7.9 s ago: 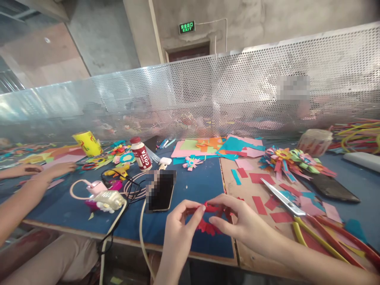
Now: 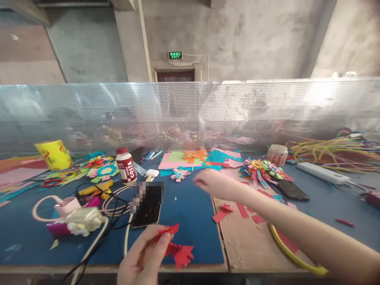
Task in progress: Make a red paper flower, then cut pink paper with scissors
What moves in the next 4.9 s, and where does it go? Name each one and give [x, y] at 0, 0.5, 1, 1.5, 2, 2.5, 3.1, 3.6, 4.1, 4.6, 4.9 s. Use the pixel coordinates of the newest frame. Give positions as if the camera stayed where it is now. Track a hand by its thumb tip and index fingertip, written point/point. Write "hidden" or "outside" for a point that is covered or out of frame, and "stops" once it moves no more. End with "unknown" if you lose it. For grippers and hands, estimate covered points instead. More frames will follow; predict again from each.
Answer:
red paper flower: [176, 246] [201, 230] [203, 229] [204, 234] [204, 238] [204, 237] [204, 238] [204, 238] [205, 240] stops
folded red paper petal: [226, 209] [228, 208] [222, 211] [218, 220] [211, 223] [209, 223] [209, 223] [208, 223] [209, 224] stops
left hand: [174, 230]/[168, 228] [199, 219]/[194, 218] [199, 218]/[195, 218] [200, 222]/[199, 224] [201, 225]/[199, 230] [202, 226]/[201, 230] [202, 227]/[202, 231] [202, 228]/[201, 232] stops
right hand: [195, 183]/[192, 188] [226, 206]/[225, 208] [225, 212]/[222, 215] [222, 225]/[222, 216] [217, 222]/[219, 217] [217, 223]/[219, 217] [216, 223]/[219, 221] [215, 222]/[220, 223] [217, 225]/[224, 224] [216, 227]/[223, 227] [215, 225]/[222, 227]

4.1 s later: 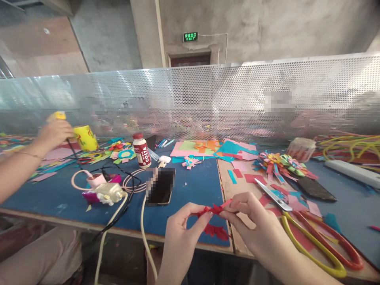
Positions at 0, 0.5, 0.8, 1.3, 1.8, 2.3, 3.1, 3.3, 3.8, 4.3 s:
red paper flower: [212, 222] [211, 224] [212, 224] [212, 227] [218, 249] [211, 261] [216, 241] [215, 242] [209, 215] [210, 219]
left hand: [210, 212]/[211, 217] [209, 213]/[209, 217] [210, 213]/[209, 217] [209, 217]/[203, 200] [216, 246]/[207, 217] [212, 252]/[205, 227] [208, 234]/[208, 226] [210, 238]/[210, 228] [204, 212]/[199, 212] [208, 210]/[205, 207]
right hand: [225, 211]/[232, 211] [224, 212]/[231, 214] [223, 211]/[230, 213] [228, 223]/[233, 224] outside/[234, 275] [233, 277]/[222, 248] [222, 245]/[215, 237] [225, 245]/[218, 243] [230, 252]/[222, 194] [219, 216]/[214, 194]

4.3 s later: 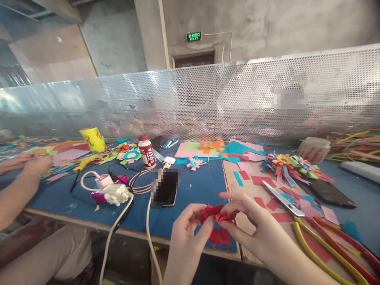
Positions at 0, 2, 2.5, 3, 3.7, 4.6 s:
red paper flower: [216, 224] hidden hidden [120, 112] [245, 192] [206, 184]
yellow hot glue gun: [85, 162] hidden hidden [116, 63] [246, 152] hidden
right hand: [226, 221]/[220, 198] [206, 189]/[196, 186] unknown

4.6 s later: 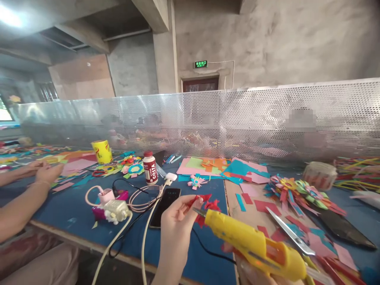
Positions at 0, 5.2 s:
red paper flower: [206, 209] [158, 217]
left hand: [201, 200]/[198, 199] [150, 212]/[150, 209]

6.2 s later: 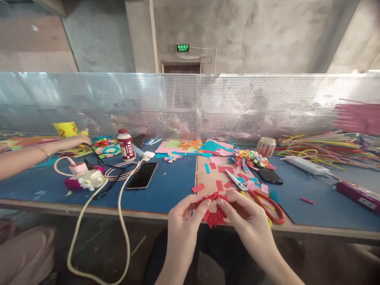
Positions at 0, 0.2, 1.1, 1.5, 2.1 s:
red paper flower: [213, 209] [217, 217] [219, 244] [219, 241] [210, 218]
left hand: [208, 200]/[208, 200] [212, 207]/[213, 206] [215, 227]/[217, 231] [218, 224]/[221, 227] [210, 204]/[210, 204]
right hand: [220, 202]/[221, 211] [226, 208]/[224, 219] [232, 240]/[229, 246] [233, 237]/[227, 243] [216, 215]/[213, 208]

